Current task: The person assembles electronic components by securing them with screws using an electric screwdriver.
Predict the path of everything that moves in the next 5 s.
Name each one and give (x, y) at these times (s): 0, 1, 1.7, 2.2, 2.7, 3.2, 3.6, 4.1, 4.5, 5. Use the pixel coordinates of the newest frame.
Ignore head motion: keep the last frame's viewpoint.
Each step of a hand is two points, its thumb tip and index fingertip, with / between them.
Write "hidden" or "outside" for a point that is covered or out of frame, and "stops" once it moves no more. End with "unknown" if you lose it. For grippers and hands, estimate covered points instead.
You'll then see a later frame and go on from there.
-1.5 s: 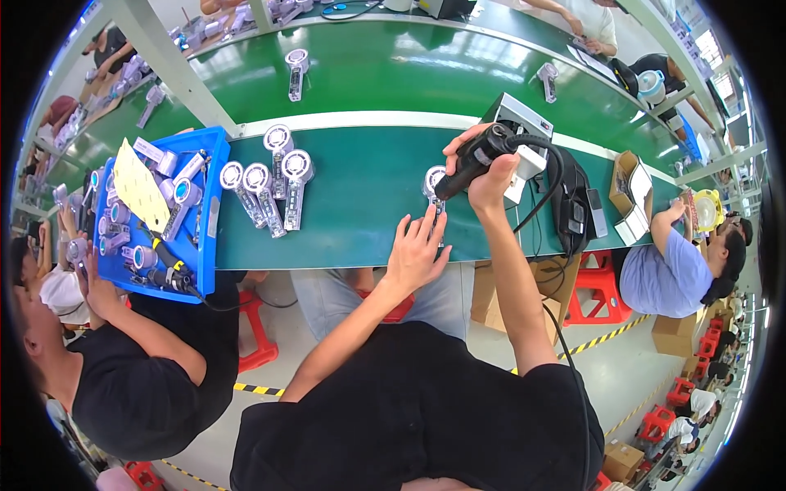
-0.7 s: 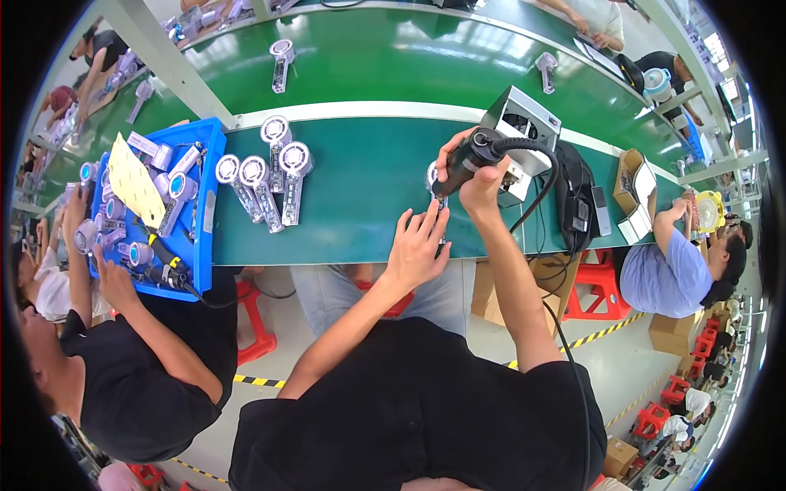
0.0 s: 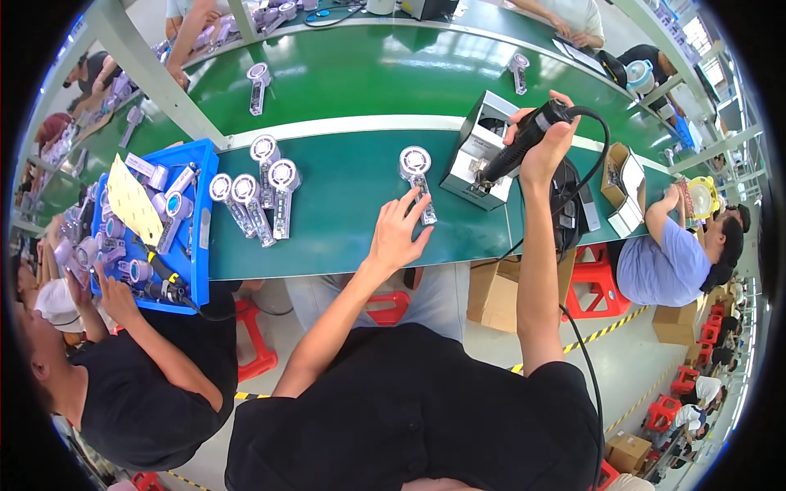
black electric screwdriver: (522, 144) (487, 182) (483, 198) (571, 139) (526, 146) (508, 158) (482, 184) (478, 202) (476, 228) (480, 221)
left hand: (426, 229)/(429, 198) (421, 226)/(431, 213) stops
right hand: (572, 123)/(547, 95) (538, 185)/(500, 142) (531, 210)/(491, 168) (626, 177)/(607, 124) (582, 138)/(538, 107) (570, 145)/(515, 121) (540, 187)/(485, 153) (526, 223)/(479, 173) (503, 267)/(469, 203) (531, 271)/(484, 202)

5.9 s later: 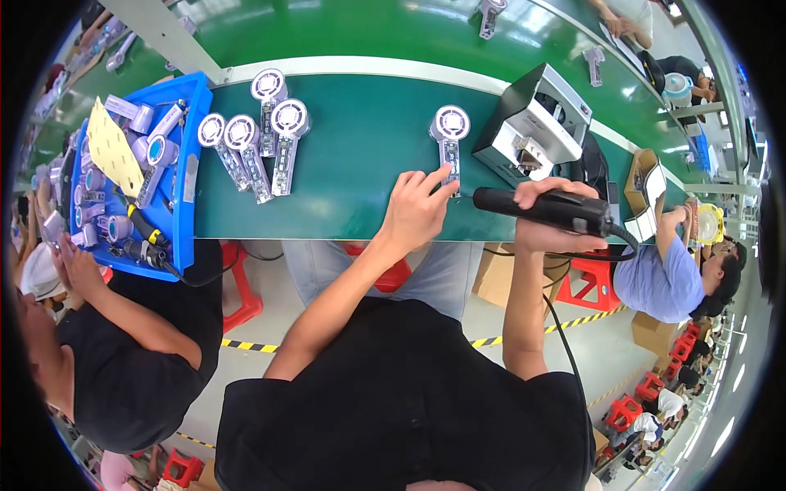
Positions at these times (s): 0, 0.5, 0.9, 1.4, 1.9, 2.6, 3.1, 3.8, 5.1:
black electric screwdriver: (544, 209) (586, 204) (646, 186) (591, 146) (537, 177) (506, 208) (494, 216) (556, 216) (520, 224)
lilac handheld fan: (450, 145) (450, 145) (450, 145) (450, 145) (450, 145) (450, 145) (452, 147) (378, 34) (467, 25)
lilac handheld fan: (490, 14) (490, 14) (490, 14) (490, 14) (490, 14) (490, 14) (490, 14) (490, 14) (526, 211)
left hand: (441, 197)/(455, 186) (441, 198)/(455, 177) (442, 198)/(452, 165) unknown
right hand: (605, 262)/(569, 188) (640, 264)/(638, 196) (687, 208)/(678, 171) (647, 157)/(602, 108) (602, 204)/(536, 143) (518, 261)/(484, 178) (505, 271)/(466, 188) (585, 252)/(555, 188) (534, 211)/(560, 209)

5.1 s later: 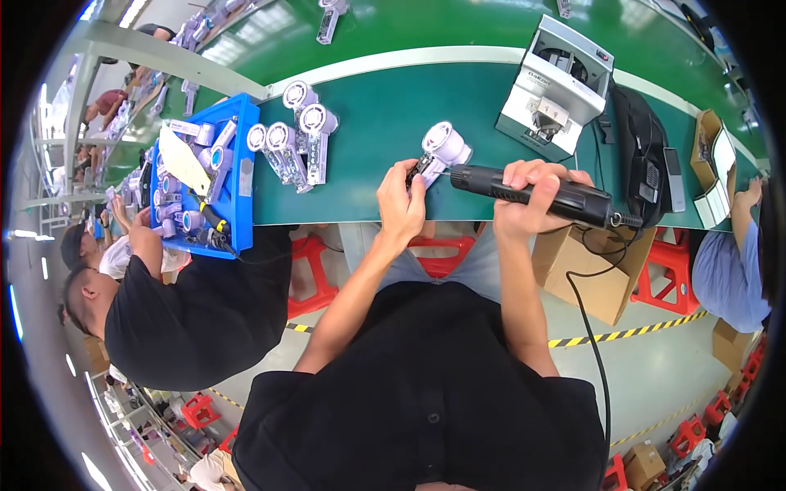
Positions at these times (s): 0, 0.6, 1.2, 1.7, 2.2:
black electric screwdriver: (531, 193) (529, 180) (527, 179) (525, 179) (594, 217)
lilac handheld fan: (436, 156) (435, 159) (435, 156) (441, 105) (446, 62)
right hand: (542, 176)/(580, 172) (542, 157)/(571, 154) (543, 158)/(569, 154) (539, 159)/(566, 154) (622, 225)/(637, 215)

